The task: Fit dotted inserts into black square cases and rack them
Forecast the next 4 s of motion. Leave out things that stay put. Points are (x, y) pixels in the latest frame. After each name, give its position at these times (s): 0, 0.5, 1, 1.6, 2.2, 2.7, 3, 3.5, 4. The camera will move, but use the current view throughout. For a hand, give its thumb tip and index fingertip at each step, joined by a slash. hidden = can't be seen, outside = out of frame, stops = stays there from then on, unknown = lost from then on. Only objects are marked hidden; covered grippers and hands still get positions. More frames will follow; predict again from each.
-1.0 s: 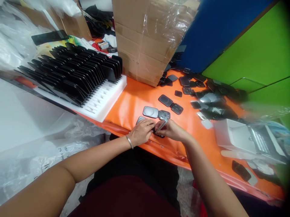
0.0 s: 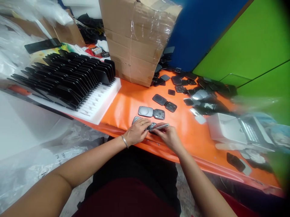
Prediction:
silver pen-shaped tool: (160, 127) (156, 129) (155, 130) (156, 133) (163, 131) (158, 129) (160, 133) (160, 130) (172, 130)
left hand: (148, 130)/(154, 123) (148, 130)/(153, 125) (147, 124)/(150, 124) (148, 132)/(150, 132) (147, 138)/(151, 135) (150, 137)/(152, 135) (150, 136)/(153, 133) (150, 135)/(153, 134) (150, 135)/(156, 134)
right hand: (153, 129)/(154, 129) (152, 130)/(150, 130) (152, 135)/(150, 135) (150, 139)/(149, 139) (157, 131)/(158, 132) (156, 132)/(154, 133) (155, 133)/(154, 133) (152, 134)/(152, 135) (162, 132)/(165, 132)

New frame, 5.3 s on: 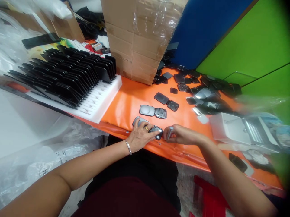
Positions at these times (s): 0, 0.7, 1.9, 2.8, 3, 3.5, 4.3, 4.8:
silver pen-shaped tool: (169, 133) (177, 127) (172, 124) (164, 125) (163, 125) (165, 137) (164, 128) (161, 129)
left hand: (155, 137)/(160, 132) (154, 137)/(160, 132) (150, 134)/(156, 132) (154, 131)/(157, 127) stops
right hand: (166, 139)/(167, 138) (169, 128)/(168, 126) (164, 125)/(166, 125) (160, 128)/(159, 129) (159, 128)/(159, 130) (154, 136)/(156, 137) (157, 130)/(156, 130) (155, 130)/(155, 130)

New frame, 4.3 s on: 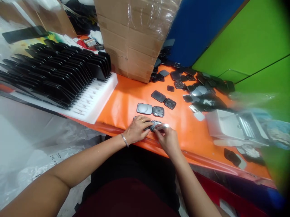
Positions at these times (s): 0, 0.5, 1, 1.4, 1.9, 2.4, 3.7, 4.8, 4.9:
silver pen-shaped tool: (162, 127) (158, 128) (159, 127) (160, 124) (179, 126) (173, 130) (175, 123) (178, 131) (176, 128)
black hinged case with dotted insert: (148, 124) (147, 125) (146, 125) (147, 124) (148, 126) (149, 125) (148, 125) (156, 138) (156, 137)
left hand: (150, 129)/(155, 125) (151, 129)/(155, 126) (151, 128)/(154, 124) (151, 128)/(155, 124) (151, 129)/(154, 124) (151, 129)/(155, 125) (153, 131)/(155, 122) (157, 136)/(158, 122) (156, 136)/(157, 122)
right hand: (155, 129)/(154, 128) (153, 128)/(152, 129) (154, 130)/(152, 130) (152, 131)/(152, 131) (172, 127)/(170, 126) (168, 128)/(168, 128) (169, 123)/(170, 121) (174, 130)/(172, 128) (171, 128)/(169, 127)

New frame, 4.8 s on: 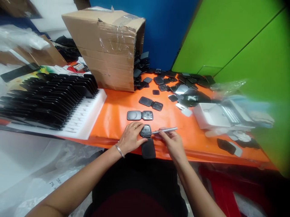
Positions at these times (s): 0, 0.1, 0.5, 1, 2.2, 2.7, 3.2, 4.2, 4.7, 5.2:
silver pen-shaped tool: (165, 130) (162, 128) (151, 128) (149, 126) (151, 127) (149, 126) (156, 133) (174, 133) (187, 136) (171, 136)
black hinged case with dotted insert: (147, 141) (147, 141) (147, 141) (146, 141) (146, 140) (145, 141) (146, 140) (147, 141) (153, 136) (152, 133)
left hand: (148, 139)/(147, 126) (147, 139)/(146, 126) (147, 137)/(146, 126) (147, 137)/(146, 125) (146, 137)/(148, 135) (146, 136)/(148, 135) (147, 136)/(149, 135) (140, 141)/(155, 140) (154, 144)/(151, 131) (144, 141)/(145, 128)
right hand: (160, 130)/(160, 129) (157, 129)/(157, 128) (149, 131)/(147, 131) (148, 132)/(148, 135) (146, 133)/(147, 135) (147, 133)/(147, 137) (154, 142)/(158, 144) (169, 132)/(166, 131) (182, 134)/(179, 132) (161, 137)/(161, 136)

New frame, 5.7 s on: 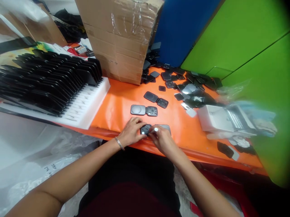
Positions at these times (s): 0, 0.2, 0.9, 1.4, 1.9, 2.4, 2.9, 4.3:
silver pen-shaped tool: (154, 130) (152, 129) (153, 128) (156, 131) (152, 127) (148, 127) (147, 131) (160, 134)
black hinged case with dotted insert: (155, 130) (154, 130) (152, 130) (152, 130) (152, 130) (153, 129) (154, 131) (164, 129)
left hand: (147, 135)/(149, 125) (147, 135)/(149, 125) (147, 135)/(148, 126) (147, 136)/(148, 126) (147, 135)/(146, 126) (147, 135)/(145, 128) (142, 138)/(145, 129) (159, 128)/(162, 129)
right hand: (151, 132)/(149, 134) (150, 132)/(148, 134) (149, 133)/(148, 135) (153, 139)/(152, 140) (145, 130)/(145, 131) (144, 131)/(143, 132) (143, 133)/(142, 135) (154, 136)/(154, 138)

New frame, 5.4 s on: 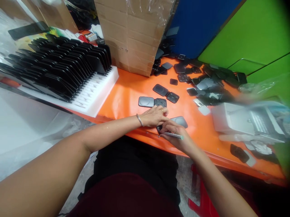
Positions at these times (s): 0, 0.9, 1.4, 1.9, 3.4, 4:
silver pen-shaped tool: (171, 135) (168, 128) (172, 133) (192, 137) (204, 138) (204, 139)
black hinged case with dotted insert: (172, 125) (173, 125) (172, 126) (172, 126) (168, 128) (161, 127)
left hand: (167, 123)/(170, 124) (169, 124)/(172, 124) (169, 123)/(174, 123) (169, 124)/(174, 123) (163, 133)/(174, 129) (165, 137)/(163, 124)
right hand: (161, 132)/(162, 135) (162, 130)/(160, 133) (167, 141)/(166, 141) (180, 138)/(179, 138) (196, 134)/(191, 134) (196, 134)/(192, 134)

